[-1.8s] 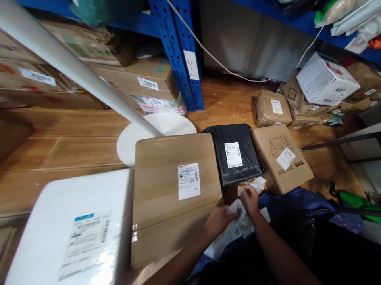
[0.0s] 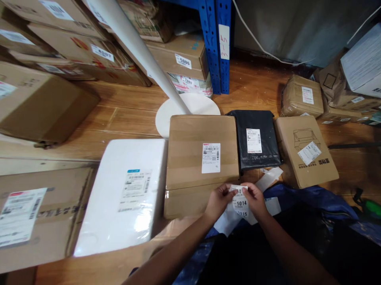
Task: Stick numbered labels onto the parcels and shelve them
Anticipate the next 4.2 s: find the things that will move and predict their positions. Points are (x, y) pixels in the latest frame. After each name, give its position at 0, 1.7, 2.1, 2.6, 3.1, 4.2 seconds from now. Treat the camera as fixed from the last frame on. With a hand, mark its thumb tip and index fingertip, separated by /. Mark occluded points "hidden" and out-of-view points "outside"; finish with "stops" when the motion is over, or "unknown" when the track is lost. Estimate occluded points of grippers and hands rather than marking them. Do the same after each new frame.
strip of numbered labels: (240, 207) (204, 240) (203, 218) (249, 181) hidden hidden
number label 5014: (240, 203) (208, 233) (203, 203) (245, 162) hidden hidden
number label 5015: (241, 215) hidden (205, 216) (253, 183) hidden hidden
left hand: (239, 190)/(235, 193) (203, 242)/(204, 241) (197, 210)/(200, 208) (235, 160)/(239, 177) unknown
right hand: (241, 190)/(240, 188) (210, 221)/(210, 225) (200, 213)/(207, 209) (241, 175)/(245, 172) unknown

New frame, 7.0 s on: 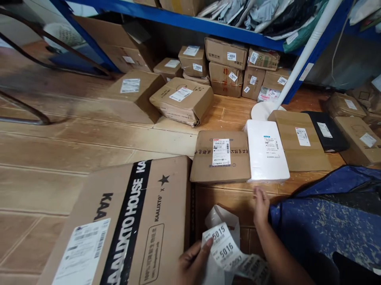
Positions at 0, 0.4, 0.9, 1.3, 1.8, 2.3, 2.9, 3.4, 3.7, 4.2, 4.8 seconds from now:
strip of numbered labels: (225, 249) (221, 239) (211, 249) (227, 246) (221, 244) (219, 245) (221, 251) (227, 237) (229, 244) (202, 269) outside
flat brown box with printed tape: (221, 156) (221, 156) (221, 156) (221, 156) (221, 156) (221, 156) (210, 163) (215, 160) stops
number label 5015: (217, 234) (217, 222) (208, 229) (246, 186) (238, 181) (234, 203) (229, 186) (221, 190) (215, 193) (203, 199) (203, 199)
number label 5016: (225, 251) (222, 241) (211, 247) hidden hidden hidden hidden hidden hidden (206, 236) (183, 249)
number label 5007: (236, 264) (226, 264) (214, 265) (243, 235) hidden hidden hidden hidden hidden hidden (190, 271)
left hand: (212, 241)/(217, 246) (214, 225)/(216, 224) (206, 224)/(201, 239) (216, 244)/(207, 256) (195, 260)/(207, 261) (187, 247)/(196, 249) (196, 237)/(200, 241) (221, 203)/(224, 211) (230, 226)/(233, 226) (190, 249)/(203, 253) (163, 257)/(176, 261)
right hand: (258, 188)/(253, 190) (217, 221)/(217, 216) (213, 223)/(213, 224) (252, 183)/(253, 185) (242, 177)/(244, 178) (234, 199)/(236, 198) (228, 185)/(233, 185) (224, 178)/(237, 161) (225, 191)/(222, 184) (195, 238)/(203, 229) (184, 252)/(192, 250)

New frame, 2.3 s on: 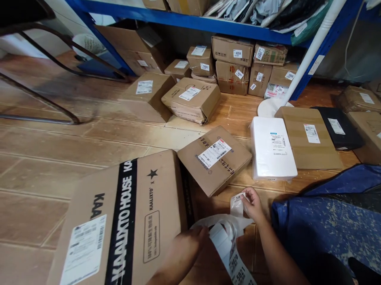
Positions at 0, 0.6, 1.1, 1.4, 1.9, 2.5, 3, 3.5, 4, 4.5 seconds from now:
strip of numbered labels: (225, 237) (227, 243) (232, 230) (234, 237) (209, 258) (202, 272) (208, 276) outside outside (195, 284)
flat brown box with printed tape: (214, 158) (216, 159) (221, 156) stops
number label 5015: (239, 198) (235, 181) (227, 185) (221, 187) (210, 191) (210, 191) (210, 191) (210, 191) (210, 191) hidden
number label 5016: hidden hidden hidden hidden (213, 227) (191, 237) (196, 242) (180, 284) hidden hidden
number label 5007: hidden hidden hidden hidden hidden (198, 258) (203, 262) outside outside (191, 283)
number label 5019: hidden hidden hidden hidden hidden (205, 278) outside hidden hidden hidden
left hand: (195, 237)/(203, 239) (204, 228)/(207, 232) (227, 197)/(230, 205) (236, 219)/(239, 219) (198, 238)/(210, 242) (173, 242)/(185, 247) (191, 255)/(194, 250) outside (174, 277)/(177, 284) (165, 280)/outside
right hand: (240, 193)/(241, 193) (234, 180)/(239, 181) (230, 173)/(243, 157) (231, 185)/(228, 179) (202, 228)/(209, 220) (192, 240)/(199, 239) (197, 246)/(217, 249) outside outside outside

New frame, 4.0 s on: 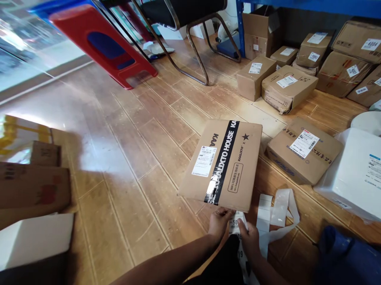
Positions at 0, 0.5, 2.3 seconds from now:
strip of numbered labels: (240, 237) (241, 225) (248, 229)
number label 5007: (238, 224) (239, 222) (245, 218)
left hand: (235, 209)/(234, 214) (228, 206)/(227, 211) unknown
right hand: (240, 219)/(237, 232) (239, 224)/(241, 228) (246, 223)/(248, 220)

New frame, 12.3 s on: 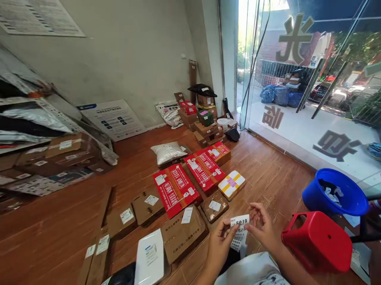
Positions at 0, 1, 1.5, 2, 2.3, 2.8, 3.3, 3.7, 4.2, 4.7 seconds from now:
strip of numbered labels: (239, 235) (217, 162) (217, 175) (216, 185) (216, 190) (211, 198) (210, 201) (209, 203) (207, 206) (212, 210)
number label 5019: (240, 222) (214, 160) (220, 161) stops
number label 5020: hidden (217, 162) (215, 174) (214, 183) (214, 187) (207, 193) (210, 191) hidden hidden hidden
number label 5021: hidden (219, 165) (217, 176) (216, 185) (215, 189) (209, 196) (207, 198) (206, 199) (200, 203) (197, 202)
left hand: (238, 225)/(235, 230) (215, 155)/(218, 163) unknown
right hand: (243, 224)/(245, 211) (214, 157)/(216, 160) (220, 160)/(221, 160) (218, 170)/(219, 170) (215, 188)/(215, 188) (208, 192)/(208, 193) (209, 190)/(210, 192) (210, 190)/(212, 190) (200, 203)/(200, 203) (195, 201)/(196, 202)

